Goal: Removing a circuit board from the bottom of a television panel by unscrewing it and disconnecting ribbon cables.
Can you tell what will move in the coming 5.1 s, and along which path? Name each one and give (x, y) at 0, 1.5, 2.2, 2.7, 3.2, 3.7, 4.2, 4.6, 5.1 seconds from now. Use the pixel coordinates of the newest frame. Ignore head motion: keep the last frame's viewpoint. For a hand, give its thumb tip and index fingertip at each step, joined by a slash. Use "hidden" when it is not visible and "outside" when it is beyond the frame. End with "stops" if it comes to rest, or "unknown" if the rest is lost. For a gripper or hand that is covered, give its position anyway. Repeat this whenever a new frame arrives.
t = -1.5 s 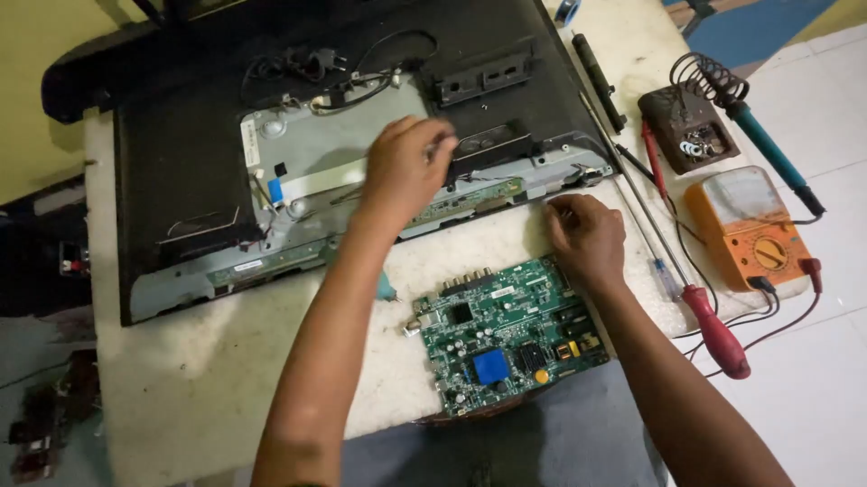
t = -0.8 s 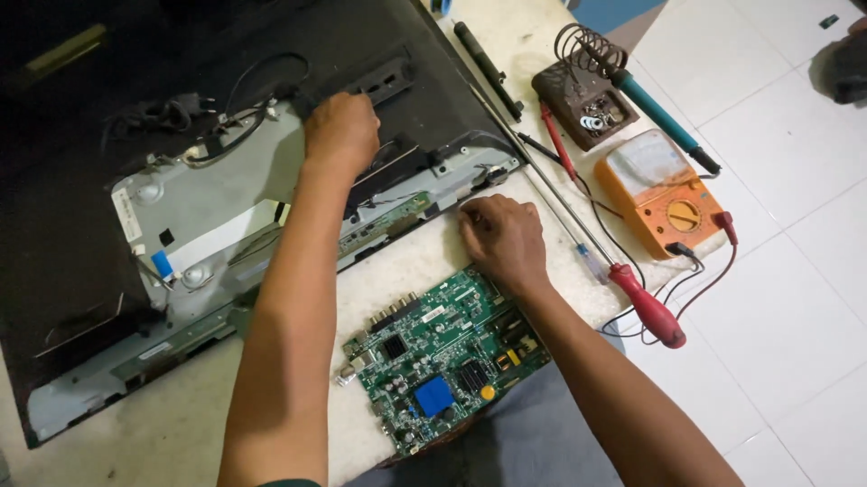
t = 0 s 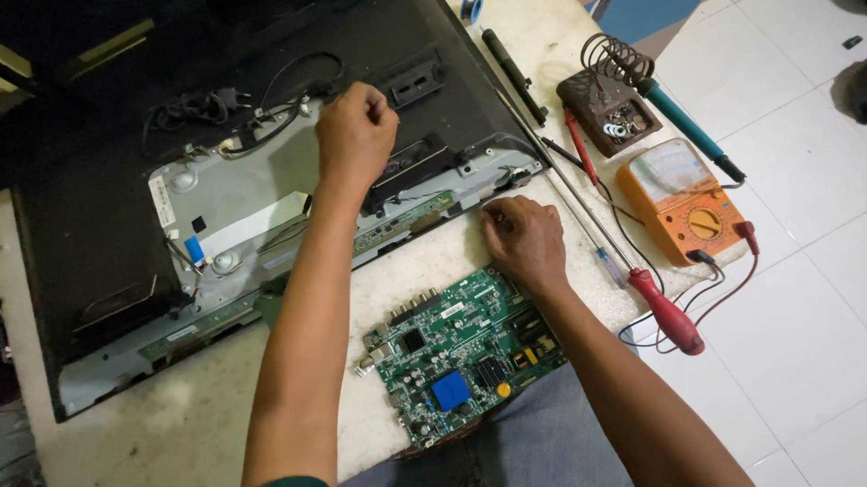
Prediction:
long red-handled screwdriver: (614, 243) (609, 347) (589, 332) (626, 406) (618, 387) (640, 366) (641, 368) (597, 377) (579, 378)
left hand: (379, 113)/(383, 116) (425, 175)/(432, 164) (429, 180)/(436, 178) (435, 204)/(436, 197) (447, 211)/(453, 208) (443, 217)/(454, 214) (441, 220)/(449, 218) (435, 215)/(444, 209) (436, 208)/(453, 206)
right hand: (483, 219)/(483, 211) (579, 204)/(558, 188) (538, 199)/(546, 184) (519, 317)/(507, 300) (527, 310)/(518, 299) (554, 311)/(547, 292) (559, 314)/(552, 297) (527, 326)/(526, 306) (522, 329)/(521, 310)

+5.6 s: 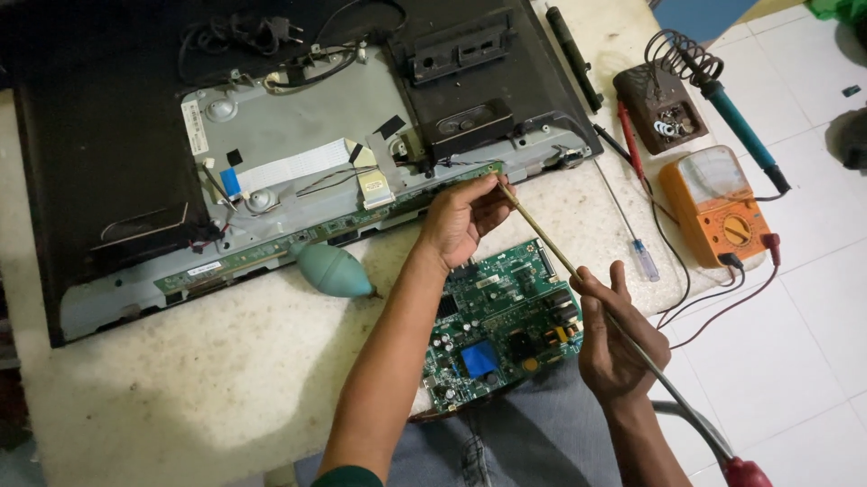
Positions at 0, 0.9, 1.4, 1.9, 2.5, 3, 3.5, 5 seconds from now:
long red-handled screwdriver: (639, 352) (638, 353) (642, 346) (639, 338) (639, 335) (648, 325) (646, 320) (661, 299)
left hand: (494, 179)/(507, 180) (490, 182)/(507, 183) (500, 190)/(507, 184) (505, 189)/(506, 182) (505, 187)/(507, 183) (509, 183)/(521, 177) (517, 189)/(511, 168) (518, 197)/(514, 171)
right hand: (587, 300)/(590, 281) (585, 298)/(587, 281) (574, 272)/(569, 261) (567, 260)/(562, 248) (560, 250)/(558, 242) (549, 233)/(561, 232) (571, 227)/(565, 225) (564, 224)/(568, 221)

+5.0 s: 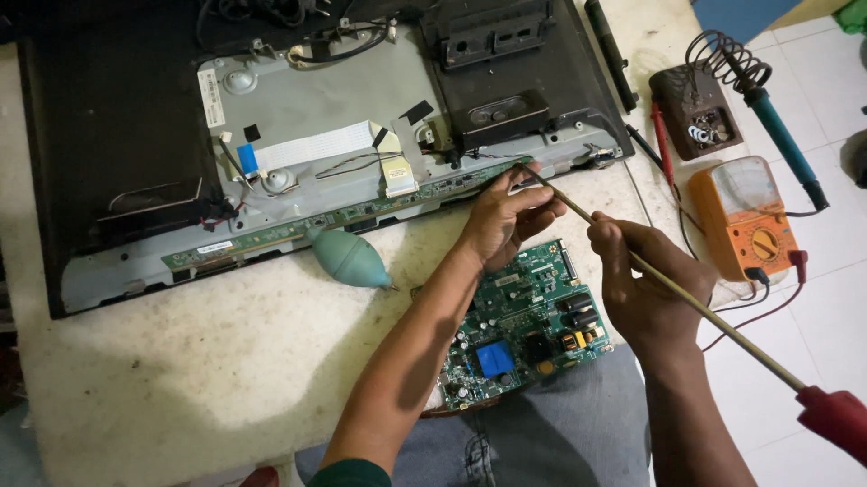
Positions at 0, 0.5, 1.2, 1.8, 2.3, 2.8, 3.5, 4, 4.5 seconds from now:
long red-handled screwdriver: (707, 314) (719, 288) (713, 317) (776, 280) (766, 188) (664, 150) (661, 165) stops
small screwdriver with clear blue handle: (646, 210) (646, 210) (646, 210) (646, 210) (646, 210) (646, 210) (589, 229) (595, 226) (599, 231)
left hand: (547, 194)/(542, 168) (545, 182)/(542, 164) (549, 195)/(538, 164) (560, 191)/(568, 186) (535, 185)/(541, 181) (551, 197)/(548, 191) (543, 182)/(547, 181) (551, 186)/(553, 187) (551, 191)/(547, 198)
right hand: (603, 227)/(605, 225) (606, 203)/(607, 202) (672, 239)/(638, 242) (765, 226)/(723, 251) (747, 167)/(748, 191) (628, 186)/(647, 181) (579, 220)/(563, 202) stops

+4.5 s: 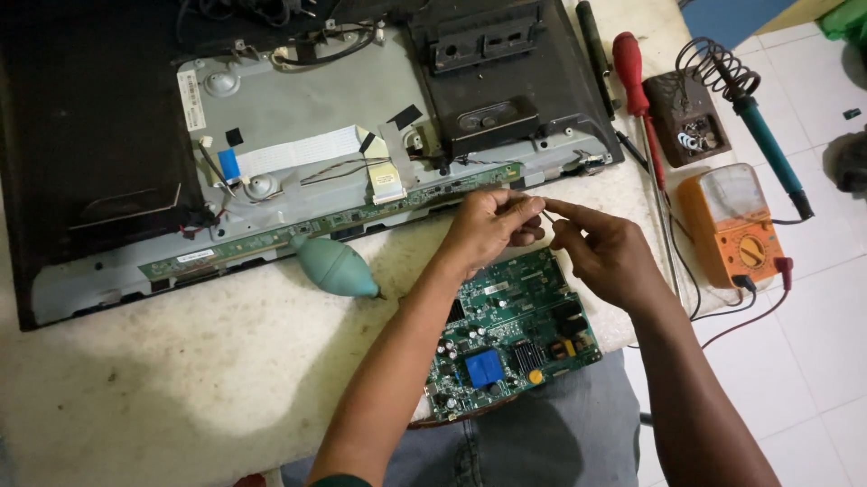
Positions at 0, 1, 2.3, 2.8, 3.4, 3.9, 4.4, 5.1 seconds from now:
small screwdriver with clear blue handle: (588, 246) (552, 230) (552, 228) hidden hidden (623, 248) stops
left hand: (541, 200)/(536, 206) (516, 187)/(520, 199) (483, 187)/(488, 193) (490, 183)/(500, 172) (529, 205)/(537, 197) (512, 202)/(515, 198) (505, 197)/(506, 189) (486, 185)/(486, 177)
right hand: (562, 229)/(549, 208) (522, 197)/(525, 196) (506, 171)/(514, 170) (530, 182)/(532, 179) (536, 197)/(534, 203) (519, 208)/(515, 199) (517, 200)/(517, 199) (508, 174)/(512, 169)

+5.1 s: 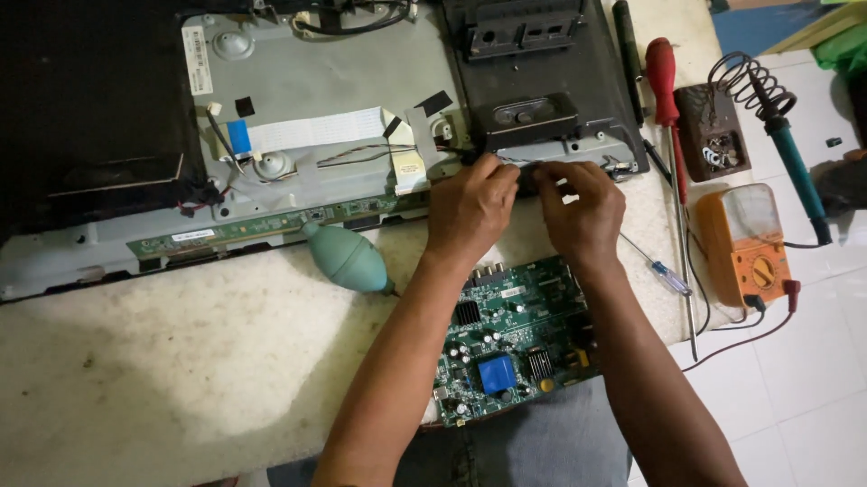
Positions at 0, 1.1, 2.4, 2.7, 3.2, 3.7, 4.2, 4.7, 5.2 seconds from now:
small screwdriver with clear blue handle: (648, 257) (648, 257) (648, 257) (642, 237) (639, 256) (647, 259) stops
left hand: (513, 184)/(515, 177) (518, 185)/(516, 185) (521, 185)/(529, 181) (527, 184)/(533, 186) (536, 210)/(528, 212) (570, 192)/(571, 188) (523, 191)/(555, 181) (503, 182)/(525, 174) (503, 183)/(526, 174)
right hand: (537, 175)/(542, 170) (527, 168)/(538, 163) (561, 200)/(571, 189) (617, 239)/(624, 226) (606, 234)/(614, 229) (561, 202)/(556, 193) (549, 187)/(545, 186) (536, 178)/(542, 172) (537, 174)/(543, 169)

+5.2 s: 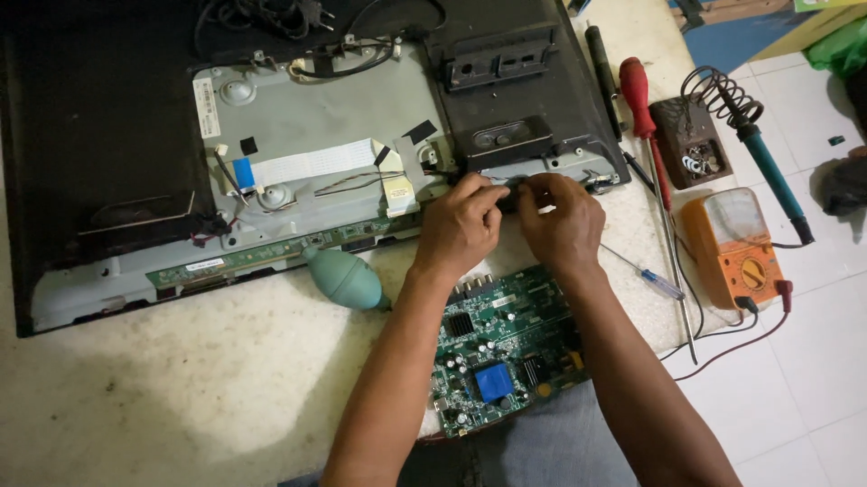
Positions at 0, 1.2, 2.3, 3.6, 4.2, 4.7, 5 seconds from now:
long red-handled screwdriver: (661, 200) (661, 200) (661, 200) (661, 200) (658, 181) (730, 161) (829, 235)
left hand: (491, 202)/(512, 193) (502, 209)/(516, 191) (497, 207)/(508, 194) (495, 203)/(505, 195) (499, 200)/(506, 193) (490, 200)/(507, 191) (507, 207)/(506, 196)
right hand: (524, 192)/(529, 186) (521, 187)/(528, 181) (525, 183)/(537, 178) (526, 182)/(536, 180) (661, 216)/(673, 196) (722, 178)/(712, 169) (778, 214)/(777, 216)

